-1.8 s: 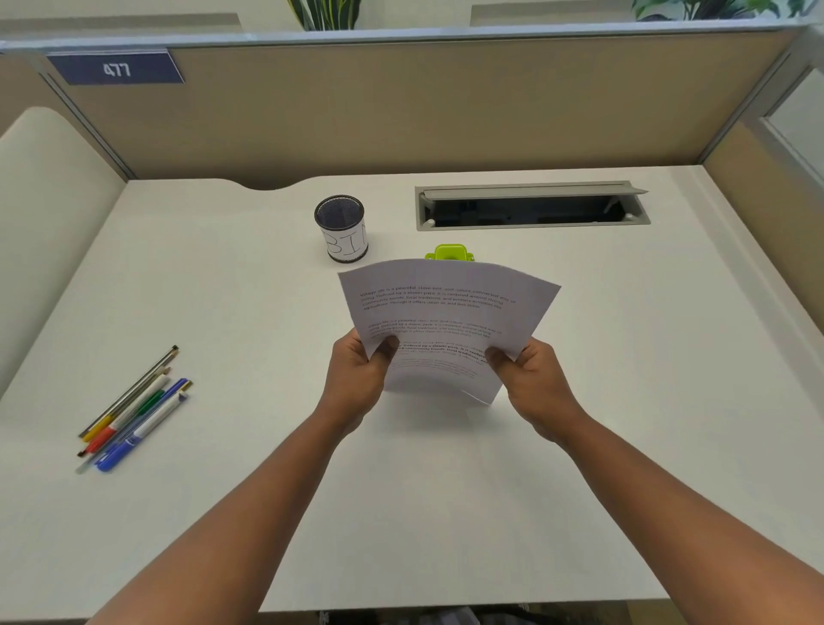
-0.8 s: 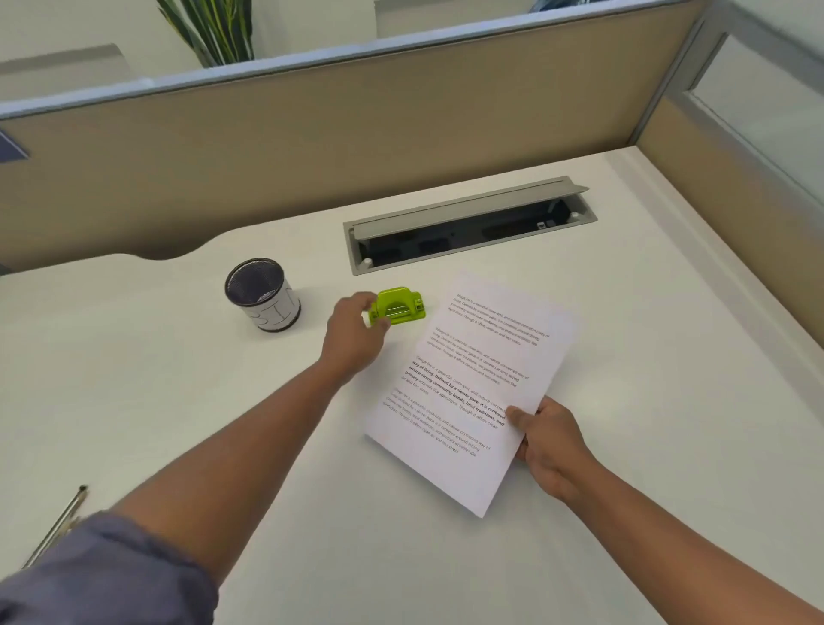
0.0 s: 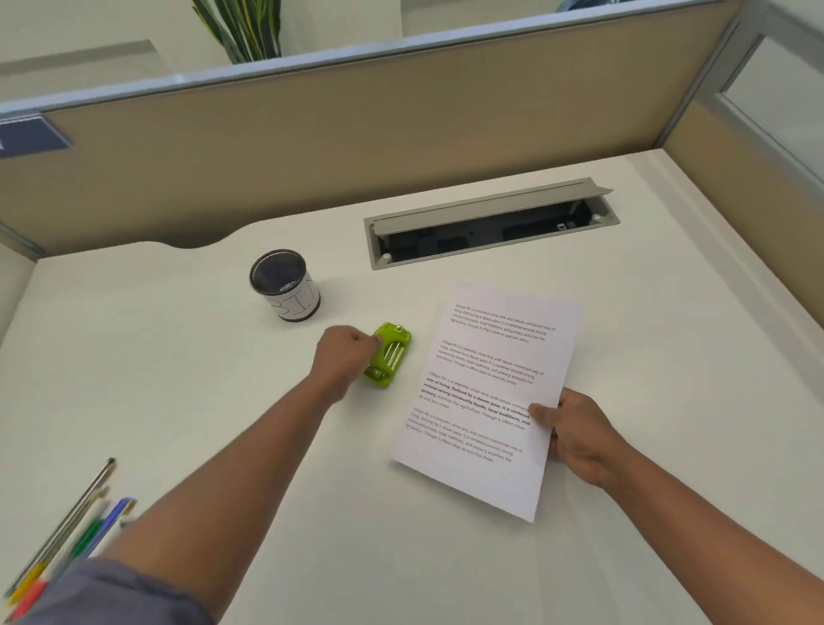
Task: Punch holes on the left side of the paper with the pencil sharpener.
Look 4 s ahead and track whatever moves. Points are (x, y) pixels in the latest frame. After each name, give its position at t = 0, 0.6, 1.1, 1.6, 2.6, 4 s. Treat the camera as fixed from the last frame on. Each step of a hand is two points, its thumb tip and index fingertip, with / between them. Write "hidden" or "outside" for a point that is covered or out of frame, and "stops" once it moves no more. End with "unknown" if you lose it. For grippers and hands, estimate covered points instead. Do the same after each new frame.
printed white paper sheets: (489, 390) (472, 460) (473, 466) (456, 469) (457, 466) (544, 453)
green hole punch: (386, 354) (374, 479) (376, 499) (379, 501) (377, 495) (404, 508)
left hand: (377, 339)/(367, 352) (365, 458)/(355, 472) (368, 474)/(358, 492) (369, 474)/(359, 496) (386, 478)/(361, 476) (473, 427)/(426, 385)
right hand: (530, 410)/(520, 394) (520, 463)/(502, 449) (519, 468)/(501, 455) (504, 468)/(485, 455) (503, 464)/(485, 453) (598, 464)/(581, 444)

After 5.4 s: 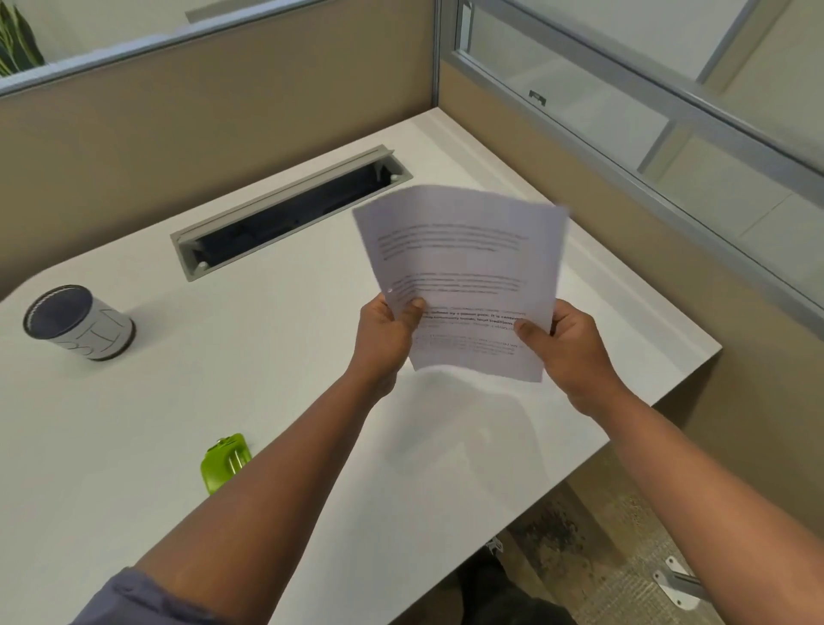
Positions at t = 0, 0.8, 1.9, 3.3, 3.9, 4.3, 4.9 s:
printed white paper sheets: (463, 286) (428, 266) (446, 311) (440, 322) (463, 318) (487, 305) (503, 292)
left hand: (418, 300)/(427, 287) (410, 314)/(402, 293) (356, 313)/(347, 285) (355, 329)/(361, 314) (398, 268)/(416, 268) (433, 273)/(408, 224) (493, 343)/(464, 300)
right hand: (518, 322)/(511, 305) (498, 342)/(502, 312) (528, 327)/(523, 312) (511, 346)/(507, 336) (533, 295)/(541, 261) (547, 282)/(535, 281) (555, 270)/(551, 263)

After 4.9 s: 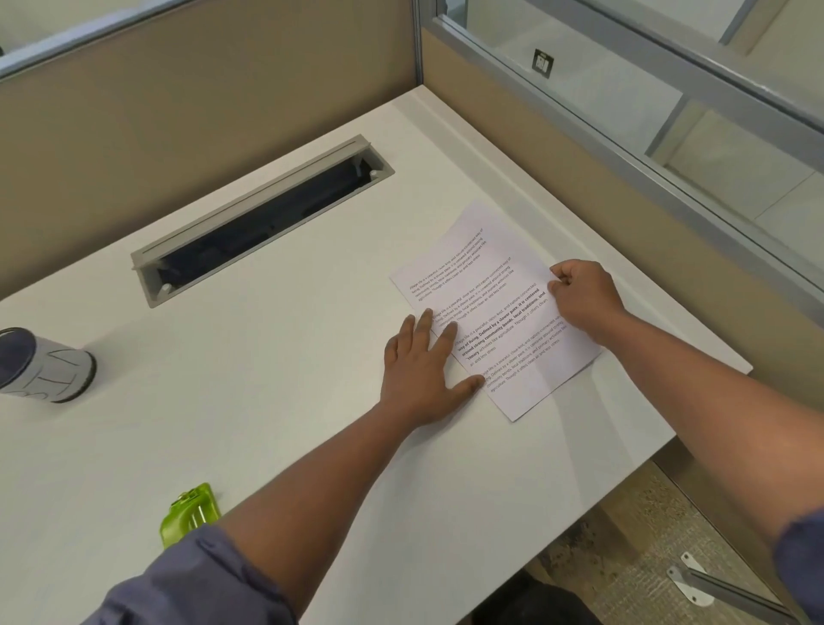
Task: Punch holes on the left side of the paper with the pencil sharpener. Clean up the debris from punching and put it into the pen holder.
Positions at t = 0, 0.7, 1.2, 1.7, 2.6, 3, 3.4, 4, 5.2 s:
green hole punch: (189, 515) (189, 515) (189, 515) (189, 515) (189, 540) (187, 542) (115, 564) outside outside
left hand: (481, 375)/(449, 322) (482, 375)/(448, 316) (347, 404)/(333, 374) (188, 510)/(153, 494) (203, 521)/(158, 537) (195, 519)/(162, 552) (110, 553)/(83, 575) outside (85, 510)/(79, 492)
right hand: (554, 283)/(550, 273) (497, 336)/(501, 299) (385, 407)/(381, 360) (227, 565)/(214, 468) (221, 577)/(206, 477) (219, 577)/(202, 470) (223, 574)/(204, 468) (222, 576)/(198, 474) (225, 558)/(212, 542)

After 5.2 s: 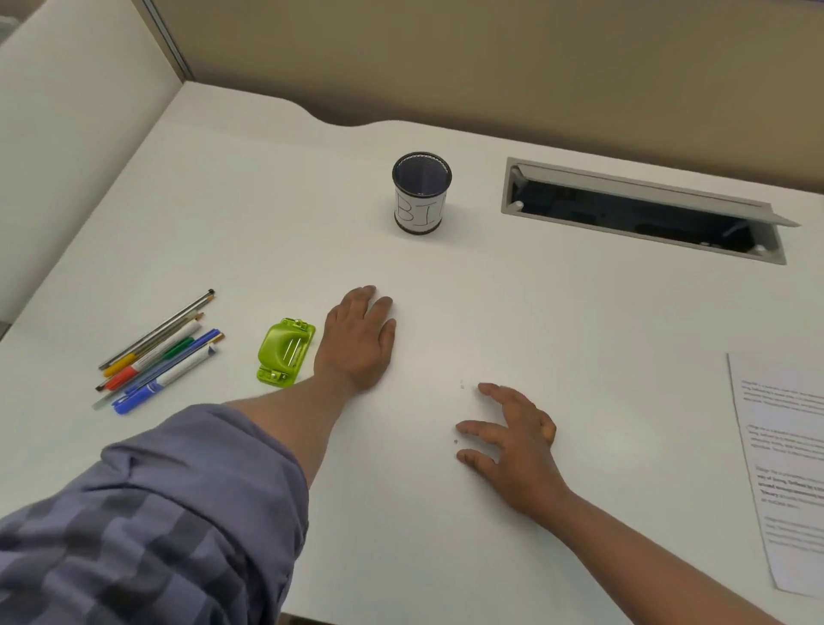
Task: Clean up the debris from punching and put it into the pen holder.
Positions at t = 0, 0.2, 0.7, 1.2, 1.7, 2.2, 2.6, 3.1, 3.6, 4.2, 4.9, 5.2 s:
right hand: (460, 452)/(457, 431) (459, 445)/(455, 437) (479, 447)/(467, 451) (457, 240)/(457, 248) (435, 167)/(421, 166) (431, 169)/(424, 170) (436, 225)/(432, 224) (476, 387)/(466, 382) (466, 384)/(457, 382) (492, 398)/(476, 395) (456, 184)/(452, 196) (438, 161)/(441, 173)

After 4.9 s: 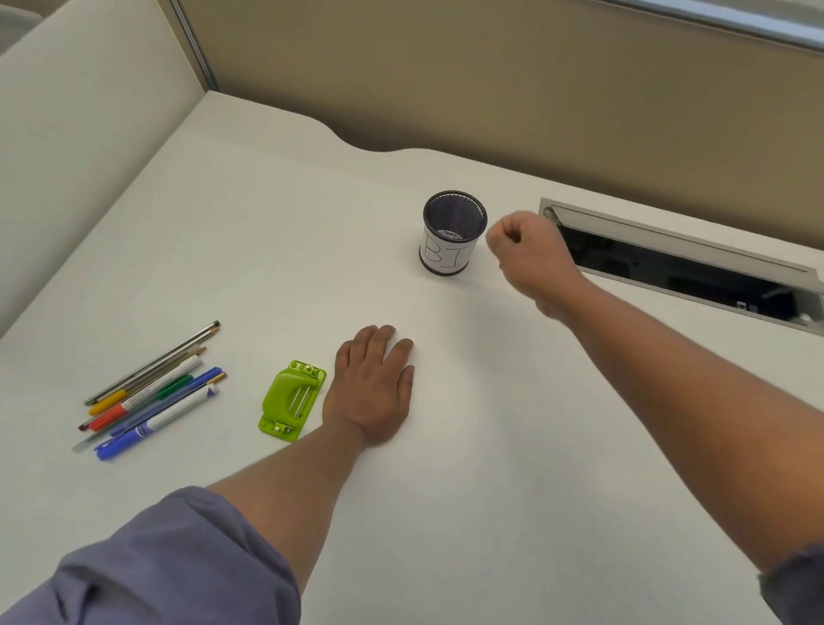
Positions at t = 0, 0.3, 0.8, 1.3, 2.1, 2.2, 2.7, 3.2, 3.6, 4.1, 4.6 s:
green hole punch: (291, 399) (291, 399) (291, 399) (291, 399) (291, 399) (291, 399) (291, 399) (291, 399) (302, 390) (295, 397) (435, 391)
left hand: (404, 368)/(402, 347) (403, 368)/(401, 347) (402, 366)/(401, 347) (403, 366)/(402, 346) (402, 365)/(402, 345) (403, 365)/(402, 345) (403, 365)/(403, 345) (393, 376)/(395, 368) (325, 413)/(285, 377) (304, 430)/(281, 418) (421, 422)/(421, 391)
right hand: (496, 233)/(491, 246) (476, 204)/(478, 217) (475, 211)/(470, 212) (473, 219)/(469, 218) (475, 223)/(467, 218) (475, 222)/(469, 221) (468, 241)/(466, 240) (445, 367)/(438, 364) (383, 409)/(373, 389) (334, 420)/(329, 370) (458, 417)/(457, 378)

